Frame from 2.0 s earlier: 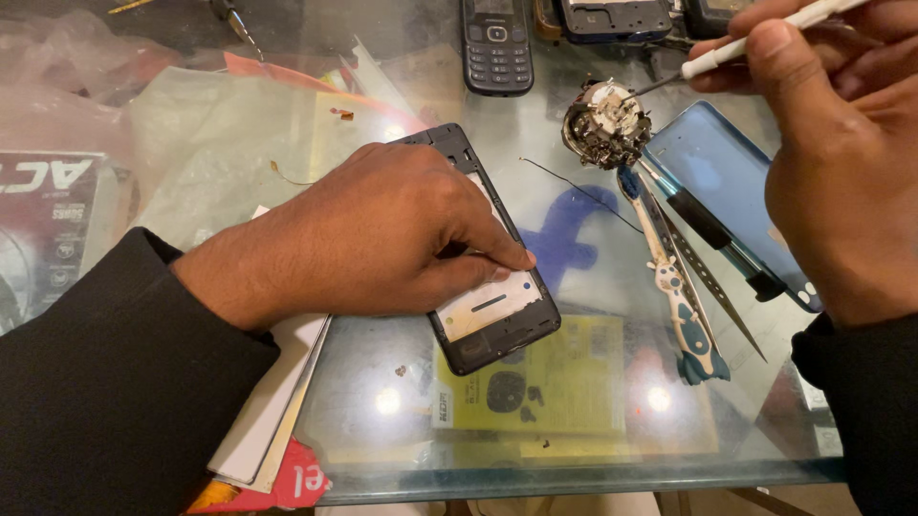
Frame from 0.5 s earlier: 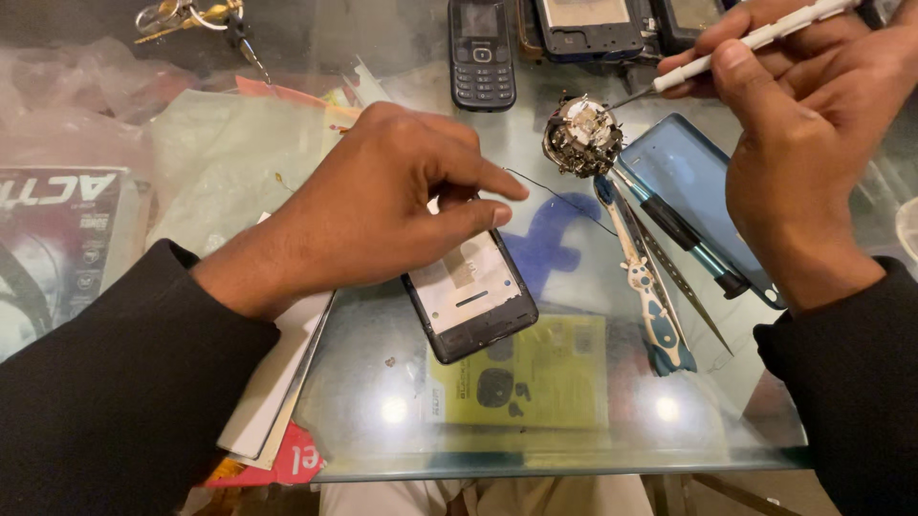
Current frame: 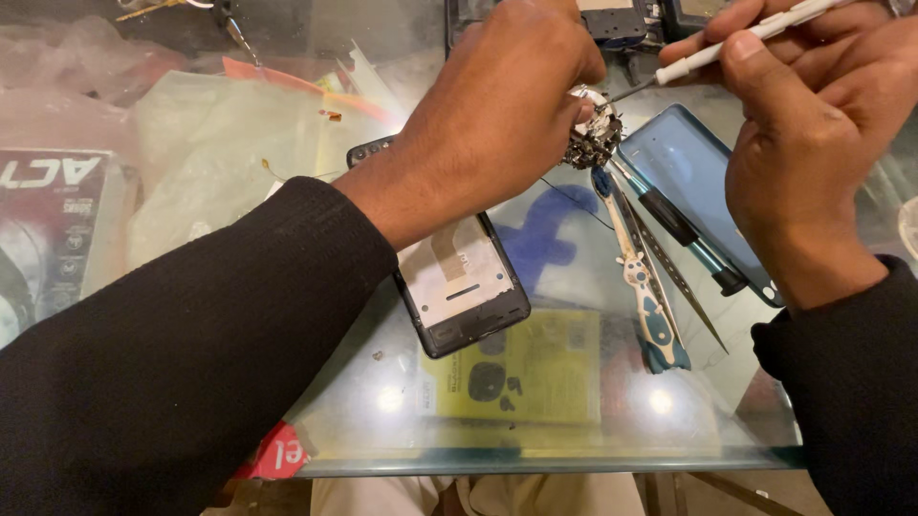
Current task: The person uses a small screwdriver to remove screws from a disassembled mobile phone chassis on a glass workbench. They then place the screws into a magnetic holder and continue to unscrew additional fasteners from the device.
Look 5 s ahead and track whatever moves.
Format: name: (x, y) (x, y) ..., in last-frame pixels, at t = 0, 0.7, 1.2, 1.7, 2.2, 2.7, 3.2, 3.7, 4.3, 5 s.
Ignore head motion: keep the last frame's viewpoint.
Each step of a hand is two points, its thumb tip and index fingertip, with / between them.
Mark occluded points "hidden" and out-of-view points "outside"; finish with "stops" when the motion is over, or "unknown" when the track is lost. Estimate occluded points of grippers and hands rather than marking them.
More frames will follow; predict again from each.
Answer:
white precision screwdriver: (746, 40) (749, 38) (744, 44) (766, 33) (701, 50) (706, 56) (705, 55) (710, 52) (750, 39) (682, 111)
tiny screw: hidden hidden (607, 107) (613, 98) (621, 87) (629, 76) (631, 71) (621, 73) (643, 93) (576, 190)
left hand: (589, 102)/(592, 77) (586, 91)/(584, 86) (602, 108)/(597, 107) (592, 80)/(594, 80) (614, 79)/(622, 79) (624, 77)/(636, 79) (623, 74)/(634, 74) (600, 67)/(608, 72) (555, 23)/(534, 29) (452, 132)/(439, 128)
right hand: (749, 55)/(723, 55) (756, 57)/(718, 55) (757, 59)/(722, 51) (774, 39)/(739, 50) (618, 109)/(632, 75) (625, 83)/(640, 77) (633, 81)/(638, 78) (645, 81)/(639, 73) (657, 93)/(660, 91) (586, 209)/(598, 177)

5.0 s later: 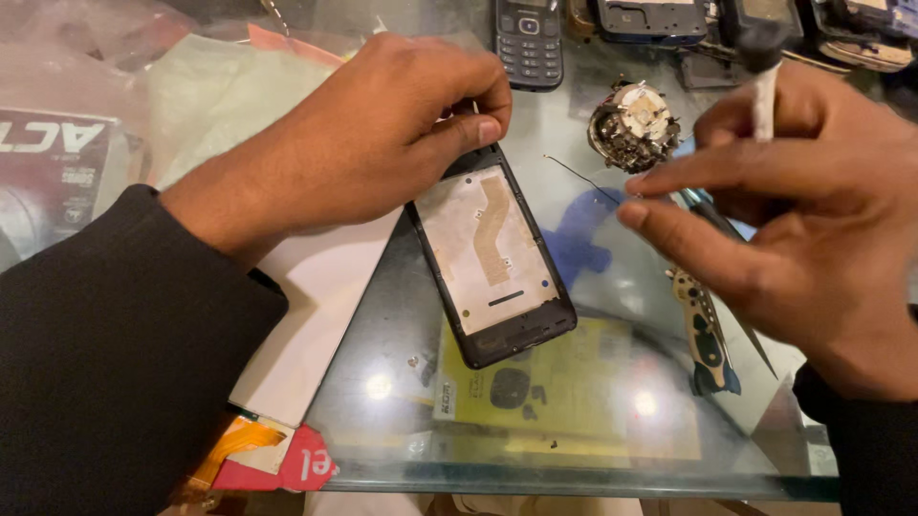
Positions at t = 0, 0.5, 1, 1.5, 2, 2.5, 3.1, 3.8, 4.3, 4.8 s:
white precision screwdriver: (763, 122) (652, 203) (612, 227) (604, 246) (607, 237) (638, 289) stops
tiny screw: (628, 198) (565, 250) hidden hidden hidden hidden hidden hidden hidden hidden
left hand: (498, 126)/(483, 120) (503, 151)/(495, 145) (511, 164)/(492, 165) (513, 168)/(497, 161) stops
right hand: (638, 219)/(654, 185) (590, 270)/(582, 235) (583, 278)/(555, 248) (592, 277)/(541, 250) (599, 260)/(581, 237) (583, 278)/(559, 252) (568, 278)/(563, 246) (587, 268)/(579, 255) (581, 261)/(576, 250) (591, 261)/(579, 248)

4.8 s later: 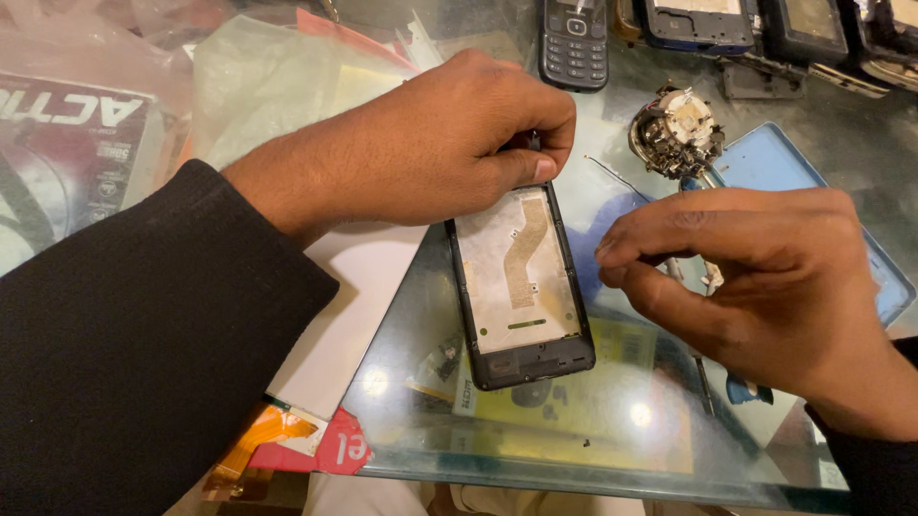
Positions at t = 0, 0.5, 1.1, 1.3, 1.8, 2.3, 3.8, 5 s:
tiny screw: hidden hidden hidden hidden hidden hidden (653, 164) (570, 227)
left hand: (555, 172)/(536, 169) (554, 171)/(535, 167) (556, 167)/(537, 168) (555, 168)/(540, 165) (555, 168)/(540, 167) (550, 172)/(536, 168) (640, 176)/(642, 182) (522, 164)/(523, 162)
right hand: (625, 266)/(615, 253) (604, 284)/(584, 258) (605, 287)/(578, 257) (604, 287)/(574, 258) (606, 288)/(573, 261) (627, 290)/(574, 270) (659, 184)/(668, 149) (595, 238)/(583, 217)

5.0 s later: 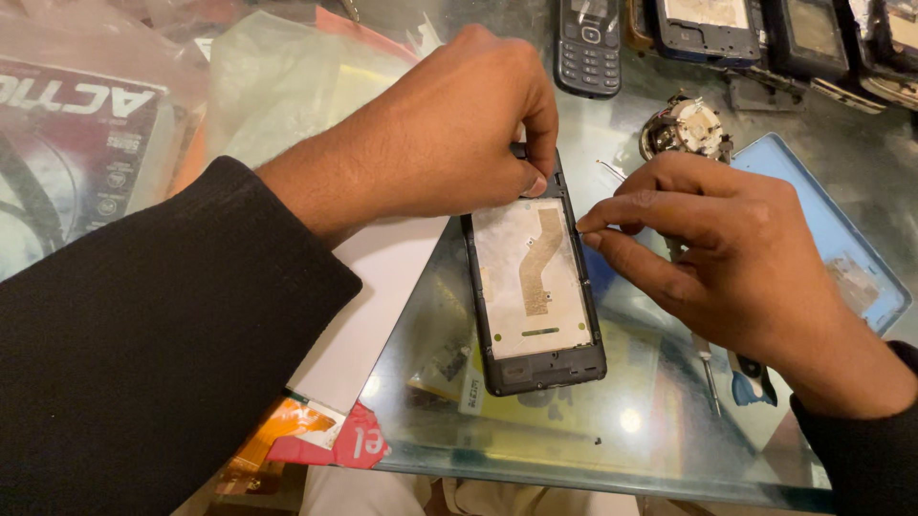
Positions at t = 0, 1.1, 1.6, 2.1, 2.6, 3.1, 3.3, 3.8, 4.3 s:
tiny screw: (579, 232) (577, 239) (574, 238) hidden hidden hidden hidden hidden (596, 221)
right hand: (603, 244)/(592, 224) (606, 266)/(585, 241) (602, 262)/(583, 240) (614, 250)/(589, 222) (584, 260)/(565, 235) (598, 225)/(592, 208) (638, 186)/(625, 184) (626, 228)/(611, 210) (613, 237)/(605, 214)

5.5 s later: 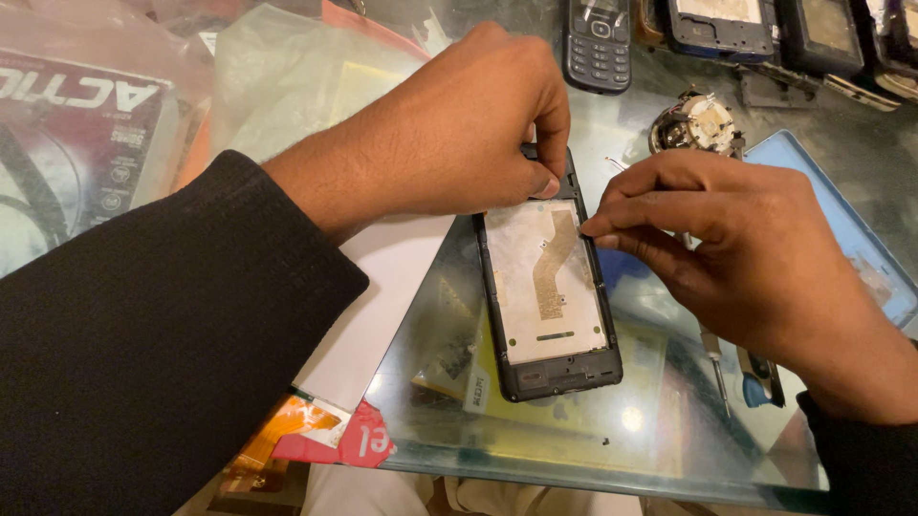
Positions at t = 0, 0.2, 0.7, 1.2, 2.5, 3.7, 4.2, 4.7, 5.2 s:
left hand: (549, 177)/(548, 169) (550, 176)/(546, 168) (552, 175)/(547, 170) (550, 175)/(546, 170) (551, 177)/(546, 172) (546, 176)/(545, 169) (553, 176)/(545, 167) (633, 196)/(626, 177) (657, 195)/(638, 178)
right hand: (618, 250)/(602, 227) (622, 253)/(595, 221) (622, 249)/(585, 225) (626, 251)/(579, 228) (647, 261)/(599, 233) (654, 256)/(604, 239) (644, 224)/(621, 207) (654, 179)/(657, 153) (658, 180)/(677, 162)

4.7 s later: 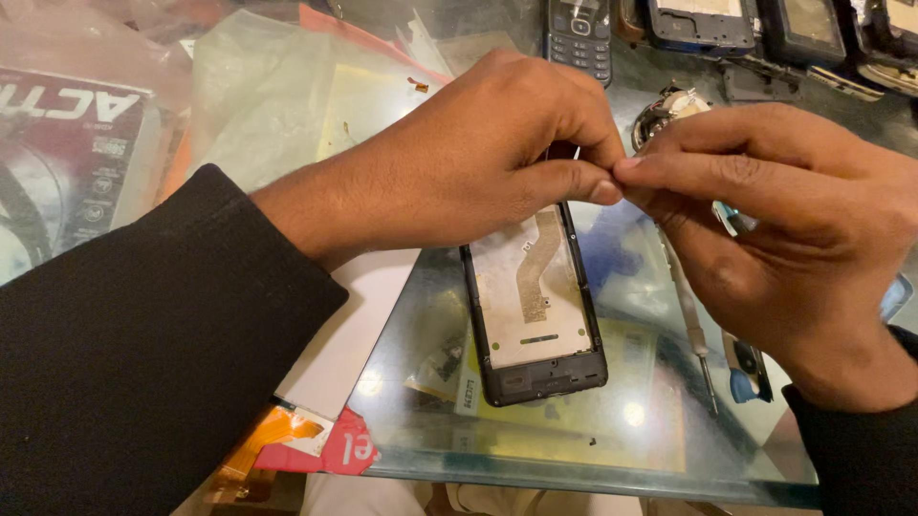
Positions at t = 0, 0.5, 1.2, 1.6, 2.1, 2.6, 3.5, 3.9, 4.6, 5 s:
tiny screw: hidden (639, 166) (666, 166) (626, 171) (567, 207) (565, 208) (677, 152) (653, 144) (569, 210) (557, 206)
left hand: (614, 194)/(608, 175) (637, 193)/(619, 176) (539, 173)/(548, 162) (527, 174)/(539, 173) (514, 185)/(531, 171) (529, 185)/(542, 167) (534, 185)/(531, 181) (528, 198)/(527, 181) (511, 196)/(526, 186) (521, 198)/(527, 183)
right hand: (635, 176)/(636, 150) (639, 178)/(657, 158) (693, 175)/(696, 157) (647, 159)/(643, 148) (605, 224)/(594, 204) (616, 235)/(584, 211) (694, 149)/(703, 124) (663, 146)/(669, 125) (587, 219)/(578, 198) (580, 219)/(572, 197)

